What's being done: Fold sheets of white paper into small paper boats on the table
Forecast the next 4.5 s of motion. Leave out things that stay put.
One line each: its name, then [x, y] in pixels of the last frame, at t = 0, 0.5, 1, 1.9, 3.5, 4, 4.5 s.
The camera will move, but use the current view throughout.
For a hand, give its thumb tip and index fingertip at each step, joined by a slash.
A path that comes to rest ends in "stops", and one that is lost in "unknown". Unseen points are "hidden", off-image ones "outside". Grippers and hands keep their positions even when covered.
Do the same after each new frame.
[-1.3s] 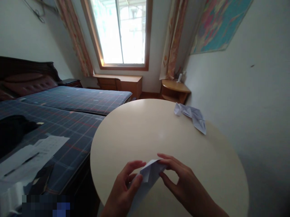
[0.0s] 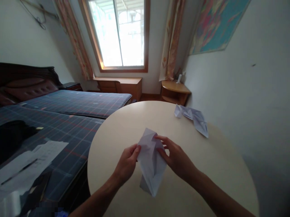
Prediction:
white paper boat: [152, 160] [166, 143] [165, 140] [160, 149] [116, 167] [101, 174] [124, 168]
left hand: [144, 145]/[146, 151] [162, 133]/[162, 141] [156, 133]/[155, 142] [156, 135]/[158, 135] [99, 164]/[94, 152] [118, 182]/[119, 165] [120, 172]/[119, 156]
right hand: [159, 147]/[154, 138] [163, 131]/[165, 129] [180, 129]/[179, 133] [167, 140]/[157, 141] unknown

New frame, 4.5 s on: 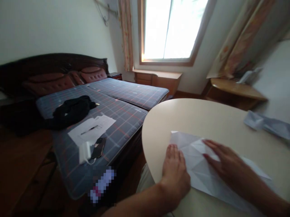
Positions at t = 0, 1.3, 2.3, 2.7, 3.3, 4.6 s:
white paper boat: [213, 169] [178, 120] [204, 119] stops
white paper boat: hidden outside [279, 142] [260, 135] [287, 134] outside
left hand: [189, 168]/[182, 150] [195, 121]/[190, 116] [249, 145]/[233, 135] [233, 143]/[230, 143] [239, 141]/[228, 134] [243, 141]/[234, 132]
right hand: [203, 159]/[198, 144] outside [254, 151]/[251, 147] [264, 153]/[259, 152] [286, 151]/[282, 150] [267, 156]/[260, 154]

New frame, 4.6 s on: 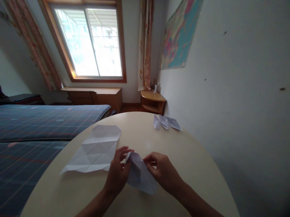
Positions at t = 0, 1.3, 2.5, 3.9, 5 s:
white paper boat: [140, 173] [135, 154] [149, 167] [150, 161] [139, 176]
left hand: [131, 157]/[128, 149] [122, 147]/[121, 147] [136, 167]/[140, 162] [132, 156]/[131, 147] [130, 156]/[129, 156]
right hand: [146, 163]/[143, 163] [151, 156]/[148, 158] [172, 139]/[167, 136] unknown

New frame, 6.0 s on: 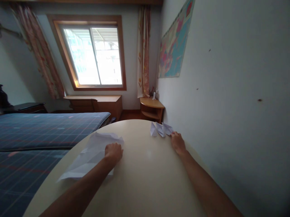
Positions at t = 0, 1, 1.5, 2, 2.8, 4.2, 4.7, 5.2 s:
white paper boat: [93, 135] [90, 160] [90, 160] [90, 160] [90, 160] [90, 160] [90, 160] hidden
white paper boat: [168, 130] [127, 160] [135, 159] [133, 157] [135, 157] [133, 167] [92, 153] [92, 158]
right hand: [172, 136]/[169, 135] [140, 163]/[138, 162] [151, 152]/[152, 154] [153, 155]/[147, 156] [155, 151]/[154, 153] [152, 150]/[146, 152] [123, 142]/[126, 137] [119, 147]/[121, 140]

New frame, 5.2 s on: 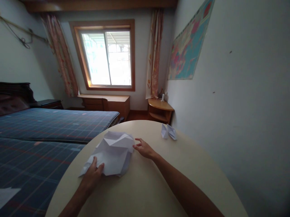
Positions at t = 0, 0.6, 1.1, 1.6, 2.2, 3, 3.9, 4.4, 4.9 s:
white paper boat: [111, 154] [112, 153] [105, 155] [109, 153] [113, 156] stops
white paper boat: [164, 132] [164, 132] [164, 132] [164, 132] [155, 136] [143, 161] [153, 168] [158, 177] [157, 173]
right hand: [133, 146]/[135, 140] [126, 128]/[124, 128] [117, 133]/[113, 131] [142, 135]/[139, 132] [166, 141]/[163, 139] [158, 159]/[158, 161] [171, 168]/[163, 168] [169, 190]/[160, 168] [169, 181]/[167, 173]

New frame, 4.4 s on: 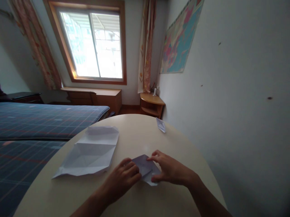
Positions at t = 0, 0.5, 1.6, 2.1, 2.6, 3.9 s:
white paper boat: [145, 169] [144, 165] [147, 161] [150, 176] [150, 168] [133, 163]
left hand: [140, 176]/[140, 177] [136, 169]/[138, 172] [137, 172]/[139, 174] [142, 182]/[143, 182] [137, 174]/[139, 175] unknown
right hand: [153, 181]/[146, 161] [154, 172]/[152, 165] [158, 145]/[153, 147] [152, 170]/[146, 159] [153, 156]/[153, 156] [150, 145]/[144, 142]

